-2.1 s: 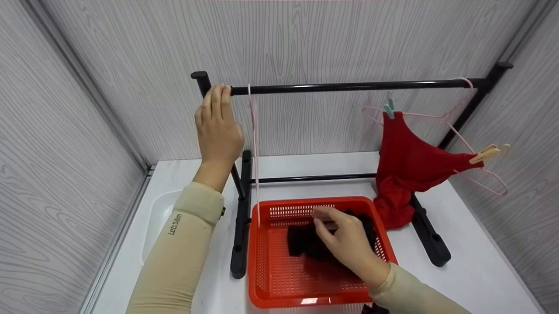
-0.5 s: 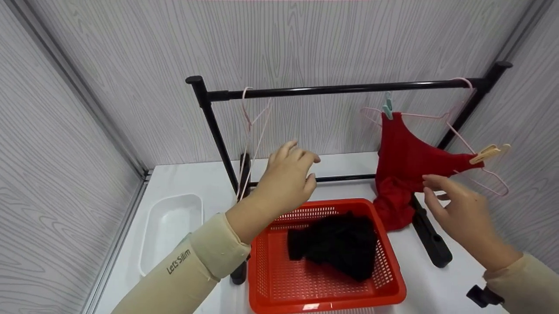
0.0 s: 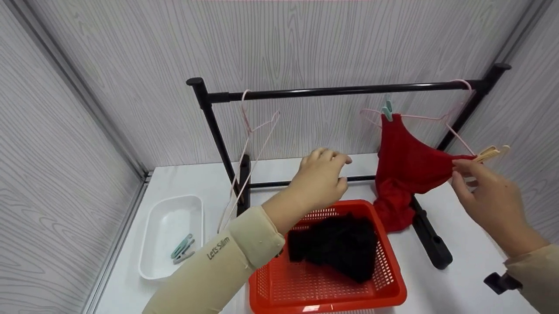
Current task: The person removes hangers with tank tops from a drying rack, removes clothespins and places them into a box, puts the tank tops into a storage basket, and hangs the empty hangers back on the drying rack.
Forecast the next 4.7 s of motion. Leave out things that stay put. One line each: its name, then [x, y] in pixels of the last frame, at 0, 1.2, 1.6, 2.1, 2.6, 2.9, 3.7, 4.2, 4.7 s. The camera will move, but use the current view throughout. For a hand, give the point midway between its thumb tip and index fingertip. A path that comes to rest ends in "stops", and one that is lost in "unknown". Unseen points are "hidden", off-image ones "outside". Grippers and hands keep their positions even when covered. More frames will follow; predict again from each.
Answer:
red tank top: [409, 169] [409, 169] [409, 169] [409, 169] [408, 169] [408, 167] [397, 173] [388, 175] [384, 181]
pink wire hanger: [445, 128] [445, 128] [445, 128] [442, 128] [439, 127] [441, 123] [431, 131] [421, 135] [415, 142]
teal clothespin: [388, 110] [388, 110] [388, 110] [388, 110] [387, 108] [386, 106] [363, 117] [350, 125] [341, 132]
yellow clothespin: [486, 155] [486, 155] [486, 155] [486, 155] [483, 158] [488, 156] [485, 157] [476, 157] [468, 161]
left hand: [344, 166] [363, 173] [369, 179] [371, 180] [368, 178] [365, 175] [358, 169] [354, 170] [361, 175]
right hand: [449, 166] [490, 169] [488, 169] [472, 169] [474, 168] [477, 167] [473, 168] [463, 169] [454, 173]

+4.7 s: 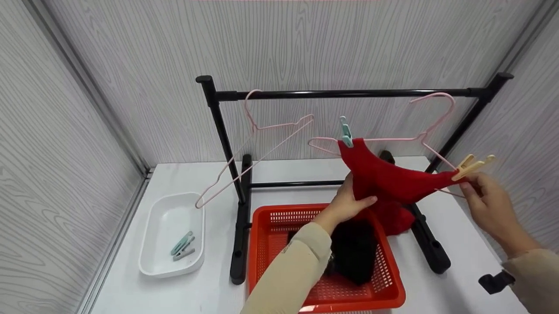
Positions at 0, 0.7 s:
left hand: [363, 177] [361, 191]

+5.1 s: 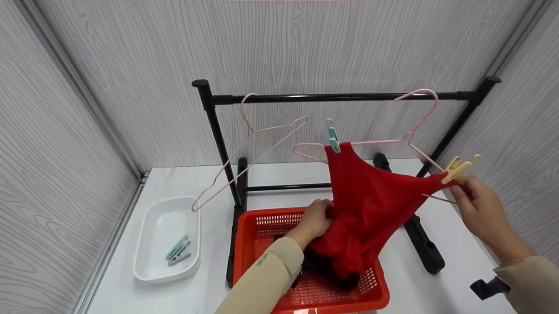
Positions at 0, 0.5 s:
pink wire hanger: [406, 147] [415, 141]
teal clothespin: [333, 138] [341, 127]
left hand: [327, 210] [325, 195]

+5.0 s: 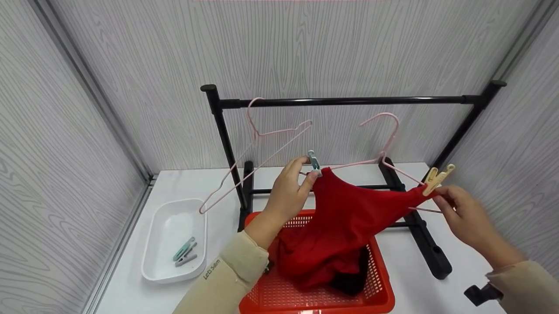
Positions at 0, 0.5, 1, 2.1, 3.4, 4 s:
teal clothespin: [314, 163] [316, 164] [315, 166] [313, 170] [283, 160] hidden
left hand: [312, 161] [316, 164] [315, 166] [310, 164] [283, 158] unknown

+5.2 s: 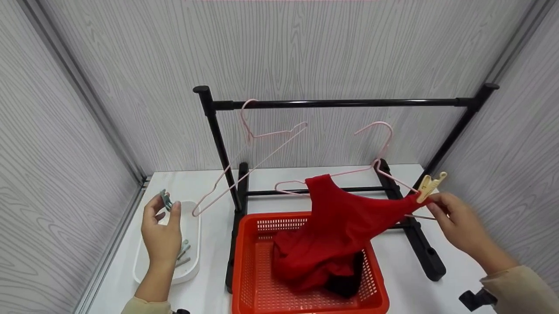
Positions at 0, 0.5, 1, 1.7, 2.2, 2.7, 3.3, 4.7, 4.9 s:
teal clothespin: [166, 200] [162, 222] [170, 239] [179, 247] [179, 245] [179, 243] [179, 241] hidden hidden
left hand: [167, 194] [164, 215] [171, 231] [179, 242] [183, 246] [183, 246] [184, 241] [187, 191] [198, 186]

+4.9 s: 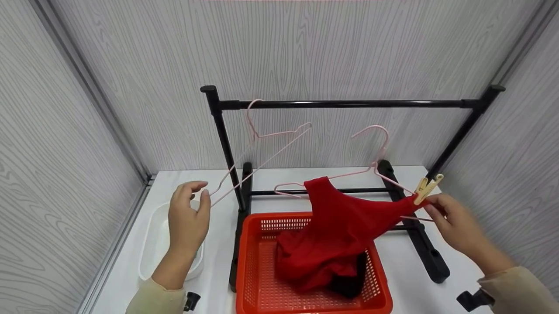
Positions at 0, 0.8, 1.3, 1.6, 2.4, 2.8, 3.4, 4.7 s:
red tank top: [335, 232] [335, 232] [336, 233] [338, 235] [348, 245] [323, 216] [321, 218] [320, 220]
pink wire hanger: [372, 175] [370, 175] [369, 176] [367, 176] [362, 170] [356, 177] [352, 181] [350, 186]
yellow clothespin: [426, 189] [423, 188] [422, 189] [421, 189] [417, 189] [416, 189] [416, 188] [416, 203]
left hand: [204, 184] [270, 174] [316, 171] [336, 174] [380, 177] [400, 180] [405, 185] [412, 194]
right hand: [419, 201] [417, 201] [416, 202] [414, 202] [410, 202] [408, 203] [406, 204] [406, 209]

